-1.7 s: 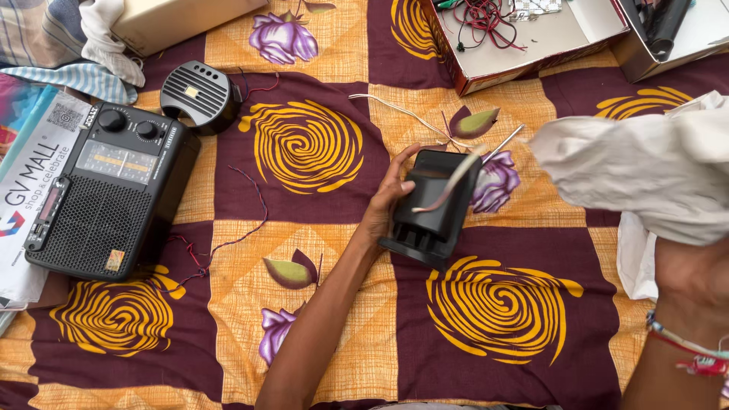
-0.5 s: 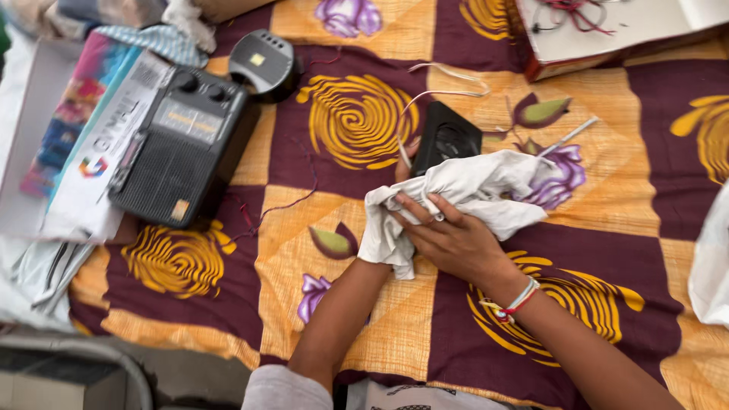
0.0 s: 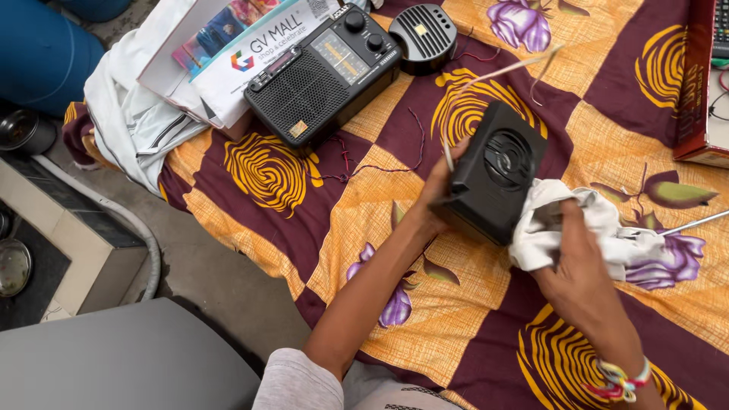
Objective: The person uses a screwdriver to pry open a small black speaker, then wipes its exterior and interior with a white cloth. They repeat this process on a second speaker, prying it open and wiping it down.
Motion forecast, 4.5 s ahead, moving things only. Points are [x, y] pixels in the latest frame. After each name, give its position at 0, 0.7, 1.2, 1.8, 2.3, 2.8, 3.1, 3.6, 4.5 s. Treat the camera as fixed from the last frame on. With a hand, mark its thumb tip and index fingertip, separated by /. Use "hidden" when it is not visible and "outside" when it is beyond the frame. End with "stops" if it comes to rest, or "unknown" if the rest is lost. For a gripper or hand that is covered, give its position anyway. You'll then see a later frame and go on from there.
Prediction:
black box speaker with white wire: [492, 171] [418, 203] [277, 185] [296, 179] stops
round speaker with slotted grille: [424, 38] [424, 38] [424, 38] [424, 38] [439, 49] [547, 113] [581, 223] [565, 220] [566, 217]
white cloth: [575, 230] [506, 221] [532, 222] [563, 259] [581, 285] [687, 339] [683, 262] [623, 200] [610, 232]
left hand: [462, 143]/[496, 149] [410, 195]/[415, 180] [246, 169]/[242, 176] [445, 145]/[434, 124] [455, 70]/[432, 15] [515, 55]/[572, 79] [561, 177]/[606, 203] [552, 179]/[592, 200] [550, 177]/[592, 203]
right hand: [528, 244]/[556, 202] [445, 241]/[450, 193] [551, 239]/[549, 205] [574, 306]/[585, 280] [608, 331]/[607, 298] [700, 328]/[702, 322] [686, 246]/[709, 226] [606, 243]/[616, 201] [609, 242]/[623, 214]

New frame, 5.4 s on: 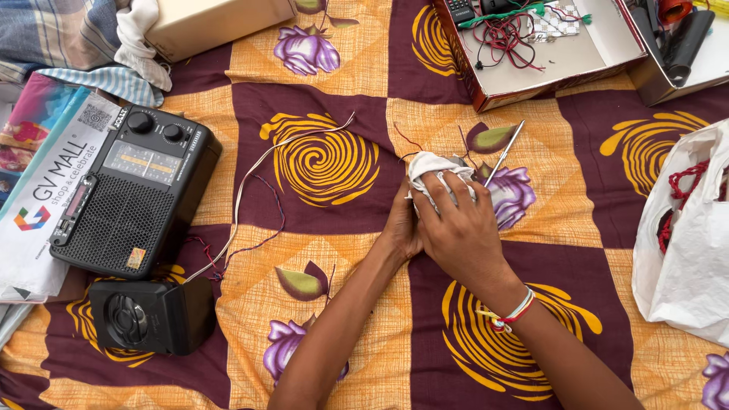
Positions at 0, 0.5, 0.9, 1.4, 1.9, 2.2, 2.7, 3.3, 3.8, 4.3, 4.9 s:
round speaker with slotted grille: [424, 199] [441, 193] [443, 205] [449, 204] [454, 198] [455, 202] [454, 200] [441, 196] [441, 195] [442, 192] [432, 205]
white cloth: [437, 173] [465, 250] [500, 180] [471, 242] [461, 257] [464, 254] [470, 257] [517, 181] [429, 172] [408, 177] [428, 173]
left hand: [407, 172]/[452, 176] [396, 162]/[449, 169] [411, 169]/[450, 177] [415, 172]/[448, 170] [431, 181]/[450, 178] [422, 173]/[448, 179] [421, 171]/[443, 165] [450, 203]/[426, 180] [395, 159]/[410, 175] [395, 169]/[407, 170] [405, 174]/[411, 186]
right hand: [422, 217]/[420, 193] [488, 255]/[481, 243] [475, 218]/[489, 187] [457, 262]/[463, 233] [447, 256]/[460, 231] [455, 265]/[457, 237] [458, 243]/[474, 240] [544, 138]/[550, 136] [412, 228]/[406, 196] [402, 225]/[398, 190] [421, 162]/[428, 160]

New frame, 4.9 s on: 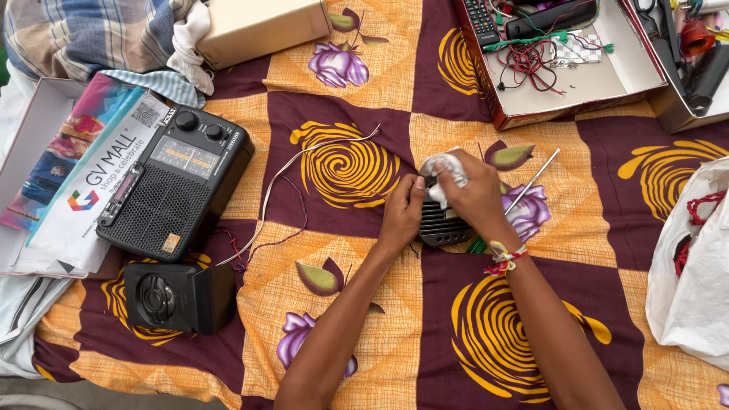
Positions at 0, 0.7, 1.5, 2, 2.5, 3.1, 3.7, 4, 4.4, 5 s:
round speaker with slotted grille: [445, 214] [339, 142] [243, 212] [255, 203] stops
black box speaker with red wire: hidden outside outside outside outside outside [479, 214] [498, 318] [475, 279] [461, 262]
white cloth: [447, 179] [379, 259] [573, 177] [603, 135] [585, 144] [602, 196] [611, 331] [611, 331] [591, 279] [512, 186]
left hand: [424, 179]/[428, 192] [290, 138]/[295, 154] [298, 159]/[281, 162] [547, 9]/outside [552, 9]/outside outside [474, 255]/[471, 223] [401, 229]/[416, 206] [456, 225]/[492, 241] [437, 213]/[470, 212]
right hand: [441, 167]/[447, 167] [429, 228]/[451, 230] [535, 214]/[539, 195] [538, 223]/[542, 195] [540, 230]/[542, 200] [536, 249]/[534, 220] [556, 207]/[523, 211] [556, 273]/[539, 265] [518, 222]/[516, 230] [475, 237]/[487, 195]

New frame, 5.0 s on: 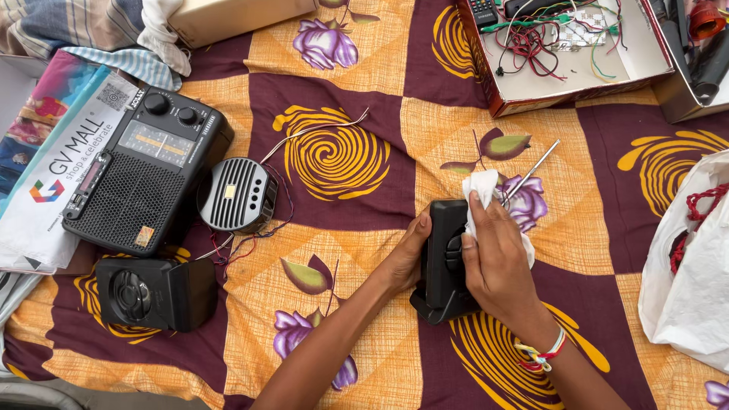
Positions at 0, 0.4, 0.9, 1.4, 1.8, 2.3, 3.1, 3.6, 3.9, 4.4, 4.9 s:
black box speaker with red wire: [449, 260] [445, 249] [441, 274] [454, 250] [447, 246] [434, 258] [449, 254] [460, 251] [455, 253] stops
white cloth: [490, 205] [452, 227] [411, 229] [548, 248] [557, 256] [498, 229] [501, 193] [505, 223] [495, 230] [503, 227] [498, 221]
left hand: [424, 211]/[459, 208] [434, 217]/[449, 212] [444, 217]/[456, 211] [425, 198]/[467, 208] [406, 190]/[450, 200] [409, 195]/[453, 197] [431, 198]/[469, 208] [438, 209]/[467, 220] [437, 204]/[469, 217] [440, 202]/[475, 219] [438, 201]/[477, 217]
right hand: [461, 237]/[474, 195] [429, 273]/[420, 239] [444, 225]/[449, 224] [587, 221]/[598, 224] [510, 286]/[518, 263] [456, 255]/[446, 227] [482, 240]/[468, 220] [464, 270]/[460, 254] [476, 275]/[473, 256] [464, 274]/[465, 254] [473, 275]/[468, 256]

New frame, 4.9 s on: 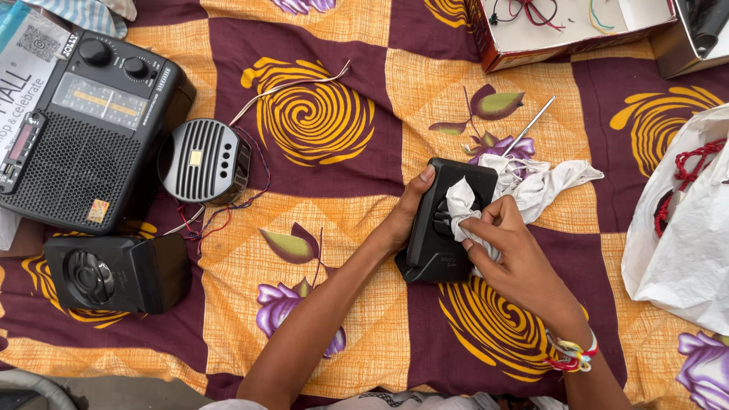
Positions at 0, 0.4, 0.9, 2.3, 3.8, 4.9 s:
black box speaker with red wire: [447, 221] [451, 225] [450, 220] [442, 204] [440, 203] [465, 246]
white cloth: [513, 191] [527, 188] [514, 202] [496, 219] [519, 212] [520, 224]
left hand: [429, 167]/[467, 183] [446, 175]/[470, 198] [435, 167]/[467, 179] [415, 152]/[442, 171] [406, 149]/[444, 166] [471, 214]/[483, 169]
right hand: [465, 244]/[460, 224] [480, 241]/[474, 228] [480, 244]/[463, 224] [442, 285]/[425, 241] [485, 283]/[453, 269] [496, 310]/[477, 301]

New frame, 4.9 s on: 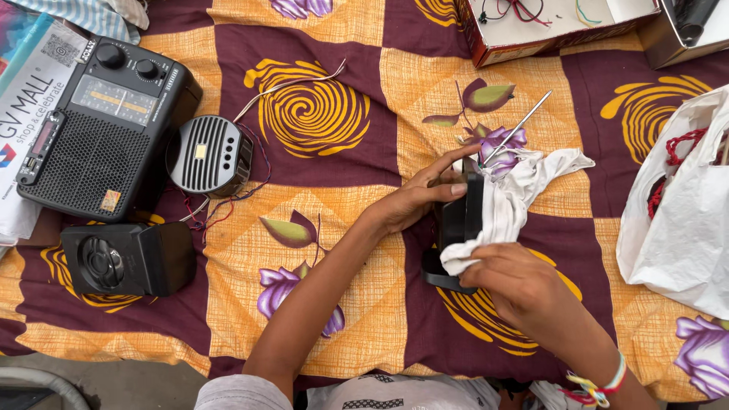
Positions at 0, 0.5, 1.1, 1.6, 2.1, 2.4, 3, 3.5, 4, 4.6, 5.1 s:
black box speaker with red wire: [458, 225] [446, 213] [413, 173] [429, 208] [425, 227] [443, 193] [434, 190] [439, 195] [440, 194] [443, 155] [434, 136]
white cloth: [507, 199] [546, 228] [466, 187] [448, 159] [468, 178] [476, 186] [494, 184] [493, 181] [497, 171] [487, 169] [481, 163]
left hand: [462, 193]/[473, 154] [445, 160]/[424, 155] [368, 142]/[420, 144] [392, 146]/[446, 147] [416, 136]/[462, 152] [433, 125]/[474, 149] [417, 104]/[465, 128] [427, 114]/[468, 142] [434, 113]/[473, 141] [421, 85]/[463, 106] [410, 73]/[451, 90]
right hand: [487, 283]/[468, 273] [607, 259]/[607, 245] [395, 244]/[388, 215] [448, 159]/[440, 144] [431, 225]/[416, 204] [420, 252]/[414, 236] [487, 236]/[474, 215] [432, 263]/[440, 234] [453, 258]/[439, 229] [426, 231]/[413, 200] [420, 217]/[409, 204]

